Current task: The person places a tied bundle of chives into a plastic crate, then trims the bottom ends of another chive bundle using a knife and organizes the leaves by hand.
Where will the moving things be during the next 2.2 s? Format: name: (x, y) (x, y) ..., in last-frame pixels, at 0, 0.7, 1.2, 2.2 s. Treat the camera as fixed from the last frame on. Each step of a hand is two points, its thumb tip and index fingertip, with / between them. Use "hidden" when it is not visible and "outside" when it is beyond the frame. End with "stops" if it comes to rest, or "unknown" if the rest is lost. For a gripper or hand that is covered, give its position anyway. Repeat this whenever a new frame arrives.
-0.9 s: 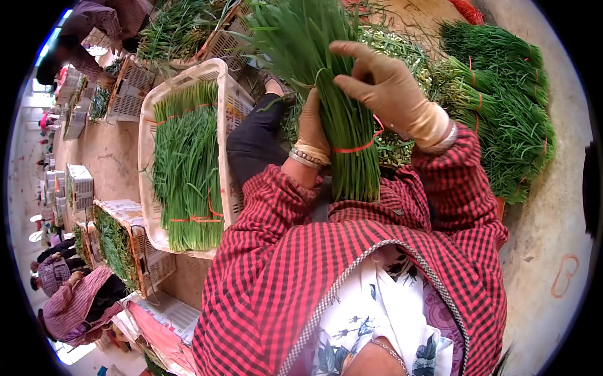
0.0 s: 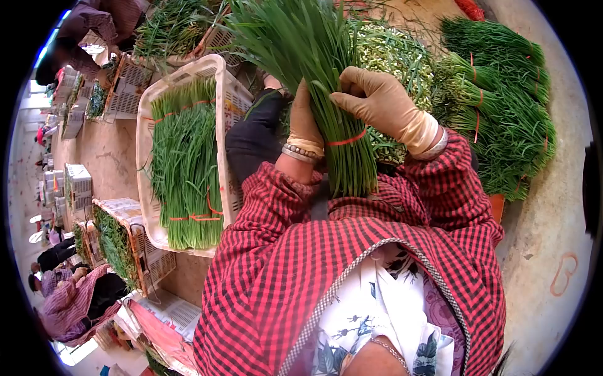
tied bundle of green chives: (325, 89) (321, 91) (337, 86) (339, 81)
left hand: (306, 76)/(332, 73) (297, 77)/(318, 72) (299, 64)/(312, 58) (321, 74)/(330, 67)
right hand: (335, 99)/(341, 93) (393, 33)/(397, 28) (389, 40)/(393, 34) (351, 66)/(348, 52)

